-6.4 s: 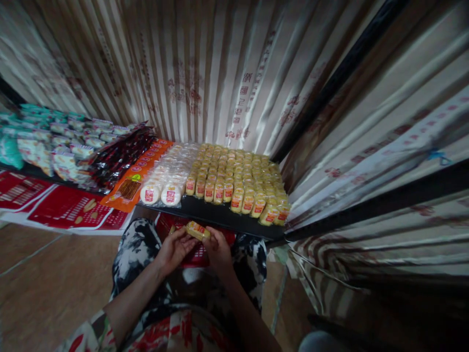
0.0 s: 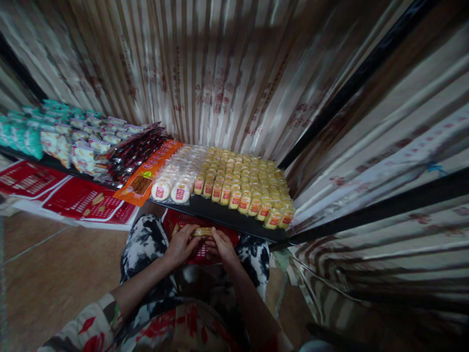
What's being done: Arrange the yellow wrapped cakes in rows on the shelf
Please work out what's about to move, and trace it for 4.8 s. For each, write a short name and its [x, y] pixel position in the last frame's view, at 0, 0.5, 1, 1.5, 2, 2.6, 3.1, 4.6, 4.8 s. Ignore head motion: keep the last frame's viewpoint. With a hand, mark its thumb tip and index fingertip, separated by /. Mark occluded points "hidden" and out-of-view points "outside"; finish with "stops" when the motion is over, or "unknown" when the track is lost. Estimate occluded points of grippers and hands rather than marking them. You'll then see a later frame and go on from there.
yellow wrapped cake with red label: [204, 232] [207, 230] [216, 228] [224, 202] [227, 198] [228, 196] [228, 195] [227, 190] [228, 190]
left hand: [198, 237]/[201, 229] [201, 230]/[200, 221] [210, 237]/[213, 225] [221, 207]/[220, 201] [225, 200]/[224, 194] [226, 198]/[226, 194] [226, 198]/[226, 194] [221, 202]/[224, 189] [221, 201]/[224, 188]
right hand: [211, 228]/[209, 233] [212, 231]/[213, 227] [215, 231]/[217, 219] [237, 214]/[234, 204] [239, 214]/[236, 204] [238, 212]/[239, 202] [235, 213]/[235, 201] [227, 207]/[227, 195] [227, 207]/[227, 194]

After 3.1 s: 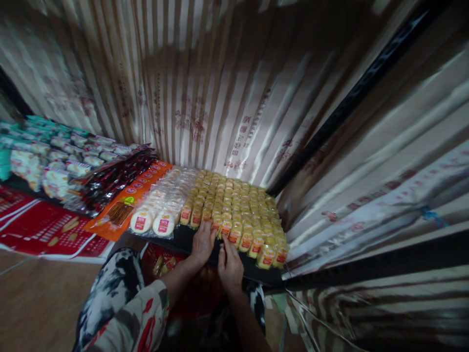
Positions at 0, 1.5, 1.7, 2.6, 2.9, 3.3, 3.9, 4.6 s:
left hand: [213, 230]/[214, 225] [208, 235]/[211, 219] [208, 233]/[212, 218] [204, 233]/[210, 212] [205, 232]/[210, 212] [198, 234]/[206, 220] [198, 235]/[203, 216] [197, 231]/[203, 212]
right hand: [223, 250]/[223, 234] [214, 241]/[215, 226] [215, 240]/[215, 225] stops

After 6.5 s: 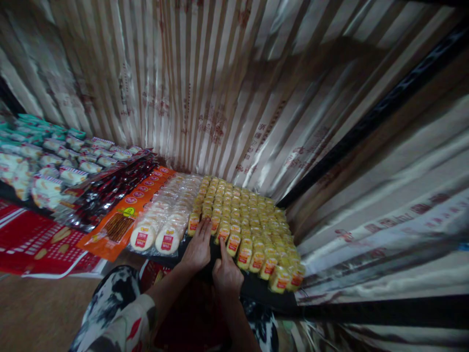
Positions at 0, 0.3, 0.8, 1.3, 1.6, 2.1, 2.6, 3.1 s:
left hand: [204, 245]/[212, 222] [203, 246]/[212, 223] [204, 246]/[213, 223] [205, 246]/[213, 224] [207, 244]/[213, 223] [205, 245]/[215, 228] [196, 254]/[198, 233] [199, 249]/[198, 229]

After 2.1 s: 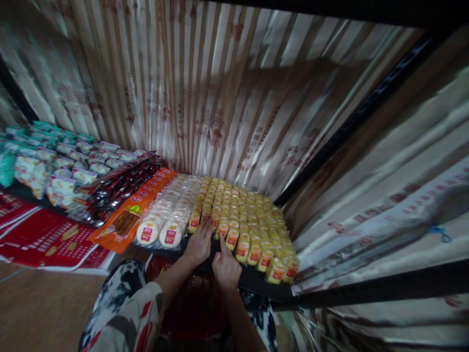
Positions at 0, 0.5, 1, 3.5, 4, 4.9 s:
left hand: [206, 239]/[215, 224] [197, 248]/[199, 228] [200, 243]/[199, 225] unknown

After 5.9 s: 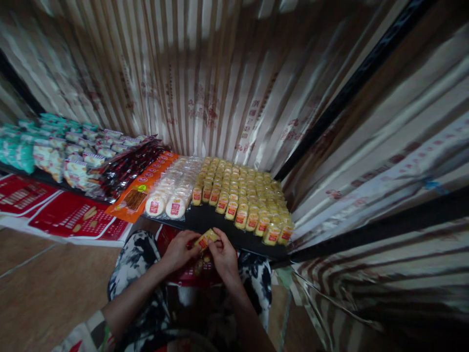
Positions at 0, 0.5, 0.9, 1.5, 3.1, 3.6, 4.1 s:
yellow wrapped cake with red label: [207, 240] [202, 208] [206, 200] stops
left hand: [200, 247]/[203, 238] [202, 212]/[200, 206] [205, 202]/[201, 195] [203, 207]/[207, 202] unknown
right hand: [209, 241]/[212, 230] [209, 224]/[207, 213] [209, 220]/[207, 205] [208, 220]/[206, 206] unknown

